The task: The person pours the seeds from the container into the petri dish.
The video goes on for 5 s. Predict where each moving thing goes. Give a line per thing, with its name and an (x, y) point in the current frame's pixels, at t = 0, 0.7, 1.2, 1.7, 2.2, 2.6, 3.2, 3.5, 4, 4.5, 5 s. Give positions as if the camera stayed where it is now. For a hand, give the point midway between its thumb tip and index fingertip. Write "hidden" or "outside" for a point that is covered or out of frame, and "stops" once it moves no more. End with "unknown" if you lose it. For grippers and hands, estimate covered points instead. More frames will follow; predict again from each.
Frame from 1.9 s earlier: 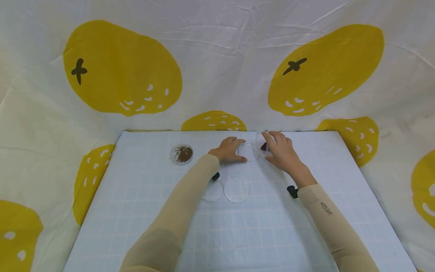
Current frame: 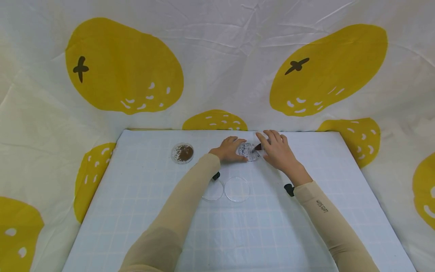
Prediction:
clear plastic seed container: (261, 144) (261, 144) (262, 144) (264, 145) (271, 146) (276, 149) (286, 152) (296, 153) (311, 155) (316, 158) (316, 159)
right hand: (261, 146) (260, 145) (260, 145) (267, 144) (275, 146) (281, 149) (294, 154) (304, 155) (319, 157) (324, 160) (325, 160)

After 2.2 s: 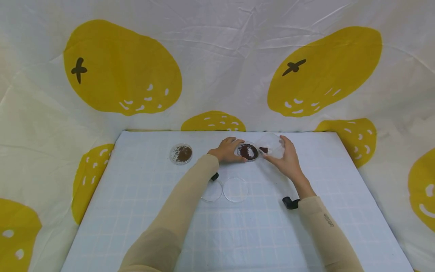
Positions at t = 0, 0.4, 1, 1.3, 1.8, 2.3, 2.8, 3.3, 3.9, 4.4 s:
clear plastic seed container: (269, 147) (274, 149) (284, 152) (294, 154) (309, 155) (313, 158) stops
right hand: (273, 146) (279, 149) (291, 154) (302, 156) (317, 157) (321, 160) (322, 160) (324, 154) (295, 147) (278, 147)

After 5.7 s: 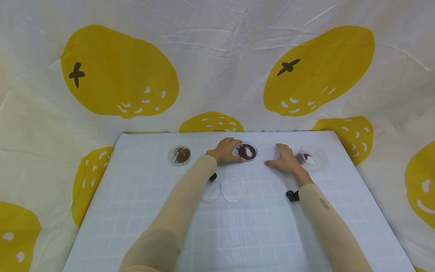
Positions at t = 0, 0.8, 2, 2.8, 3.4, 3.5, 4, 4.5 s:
clear petri dish lid: (268, 151) (268, 153) (261, 149) (252, 148) (248, 149) (248, 149) (245, 150) (244, 150)
right hand: (272, 153) (272, 153) (260, 148) (251, 146) (246, 148) (245, 148) (243, 149) (242, 150)

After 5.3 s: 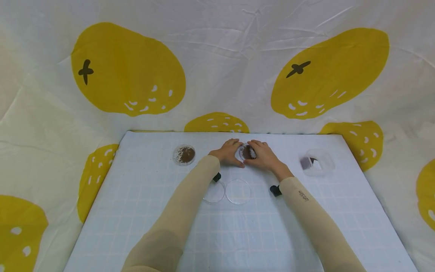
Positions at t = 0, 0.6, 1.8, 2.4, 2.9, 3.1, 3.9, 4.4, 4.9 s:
clear plastic seed container: (317, 162) (317, 162) (317, 162) (317, 162) (317, 162) (317, 162) (317, 162) (314, 161) (300, 161)
right hand: (246, 152) (250, 151) (262, 168) (267, 172) (299, 161) (314, 159) (324, 162) (320, 162) (305, 161)

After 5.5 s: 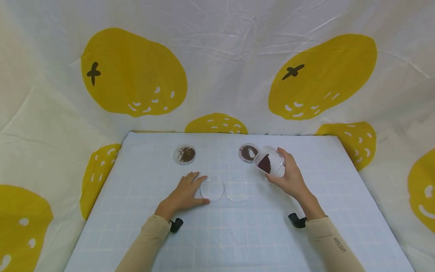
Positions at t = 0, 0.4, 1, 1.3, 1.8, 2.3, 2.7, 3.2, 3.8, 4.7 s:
clear plastic seed container: (270, 162) (257, 165) (237, 170) (228, 175) (223, 176) (223, 175) stops
right hand: (273, 163) (259, 166) (240, 174) (232, 177) (226, 180) (223, 179) stops

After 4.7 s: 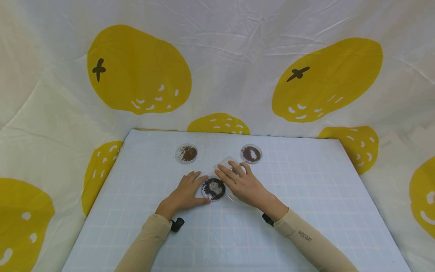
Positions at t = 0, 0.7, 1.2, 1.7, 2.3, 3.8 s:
clear plastic seed container: (225, 172) (227, 177) (237, 175) (249, 171) (268, 166) (304, 164)
right hand: (222, 179) (228, 180) (239, 175) (253, 173) (273, 168) (309, 166)

